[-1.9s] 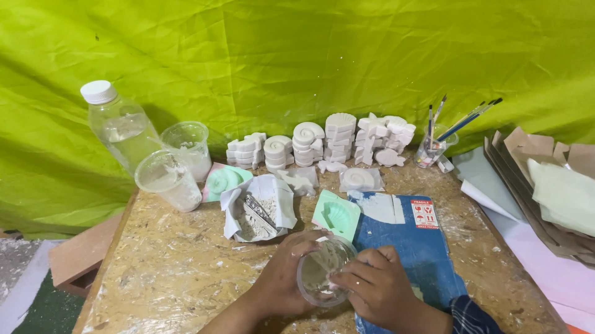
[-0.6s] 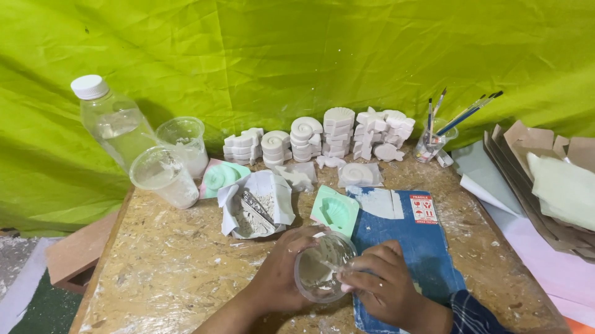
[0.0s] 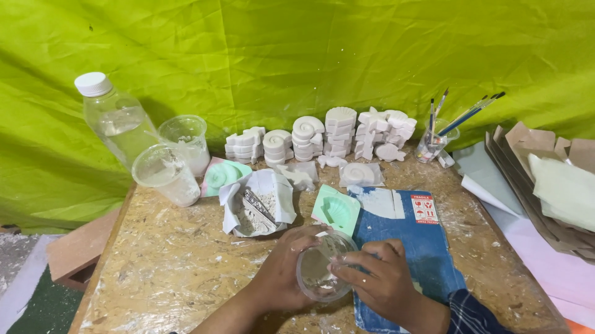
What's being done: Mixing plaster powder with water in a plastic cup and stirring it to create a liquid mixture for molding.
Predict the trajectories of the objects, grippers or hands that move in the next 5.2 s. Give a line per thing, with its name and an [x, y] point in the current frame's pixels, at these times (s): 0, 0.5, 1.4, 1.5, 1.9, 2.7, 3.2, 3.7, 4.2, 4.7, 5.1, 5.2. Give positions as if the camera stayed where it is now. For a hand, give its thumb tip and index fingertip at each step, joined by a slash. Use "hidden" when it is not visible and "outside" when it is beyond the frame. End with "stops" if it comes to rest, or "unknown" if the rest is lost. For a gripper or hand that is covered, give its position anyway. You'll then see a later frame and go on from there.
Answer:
right hand: [346, 265]/[333, 269] [341, 276]/[339, 273] [344, 263]/[331, 265] [345, 262]/[330, 267] [333, 278]/[331, 278] [343, 275]/[336, 281] [346, 267]/[332, 270] [343, 273]/[333, 277] [356, 275]/[349, 270] [353, 268]/[335, 276] [348, 266]/[333, 270] [346, 269]/[333, 275]

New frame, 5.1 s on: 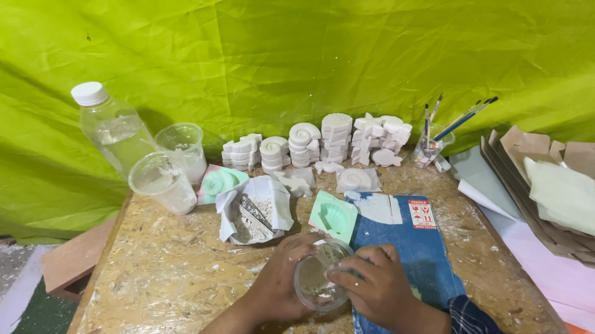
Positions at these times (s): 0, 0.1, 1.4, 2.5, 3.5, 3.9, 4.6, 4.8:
small stirring spoon: [326, 277] [325, 279] [323, 286] [320, 287] [327, 281] [339, 276] [325, 283] [324, 287]
right hand: [345, 272]/[330, 276] [343, 275]/[330, 282] [335, 281]/[328, 287] [346, 281]/[327, 287] [345, 268]/[331, 276] [358, 285]/[354, 283] [346, 276]/[330, 282] [344, 280]/[329, 289]

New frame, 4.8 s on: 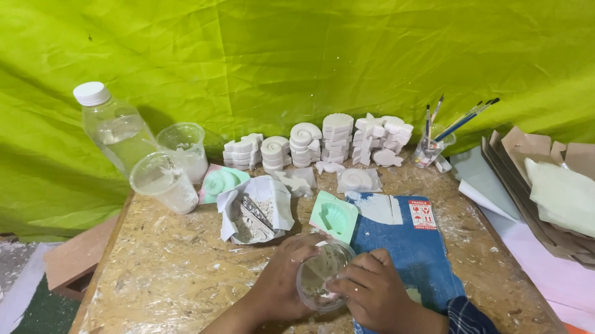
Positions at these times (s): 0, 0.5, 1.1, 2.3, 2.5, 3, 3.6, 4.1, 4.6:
clear plastic mixing cup: [325, 276] [326, 275] [325, 273] [325, 272] [325, 270] [325, 272] [324, 271] [324, 272] [316, 261]
small stirring spoon: [325, 287] [328, 286] [325, 285] [331, 277] [326, 282] [334, 270] [330, 272] [332, 271] [341, 252]
left hand: [334, 299]/[318, 253] [334, 303]/[320, 251] [334, 300]/[319, 250] [337, 301]/[324, 246] [335, 297]/[321, 247] [337, 303]/[321, 249] [334, 301]/[317, 247] [334, 301]/[317, 249] [329, 297]/[303, 233]
right hand: [345, 280]/[330, 289] [340, 280]/[335, 286] [339, 280]/[332, 286] [339, 272]/[335, 275] [347, 278]/[329, 282] [343, 266]/[336, 267] [339, 273]/[335, 270] [346, 271]/[338, 268] [367, 261]/[363, 260]

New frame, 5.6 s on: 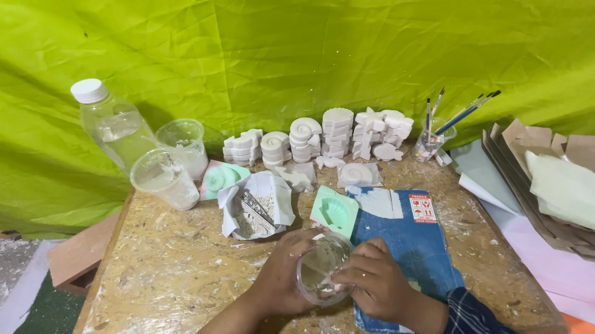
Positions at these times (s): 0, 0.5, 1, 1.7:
clear plastic mixing cup: [325, 269] [326, 268] [326, 269] [279, 235]
small stirring spoon: [326, 280] [348, 267] [330, 276] hidden
left hand: [331, 299]/[318, 245] [329, 297]/[318, 243] [333, 296]/[318, 245] [305, 262]/[258, 212]
right hand: [347, 275]/[333, 280] [377, 266]/[367, 266] [347, 268]/[334, 273] [353, 222]/[348, 208]

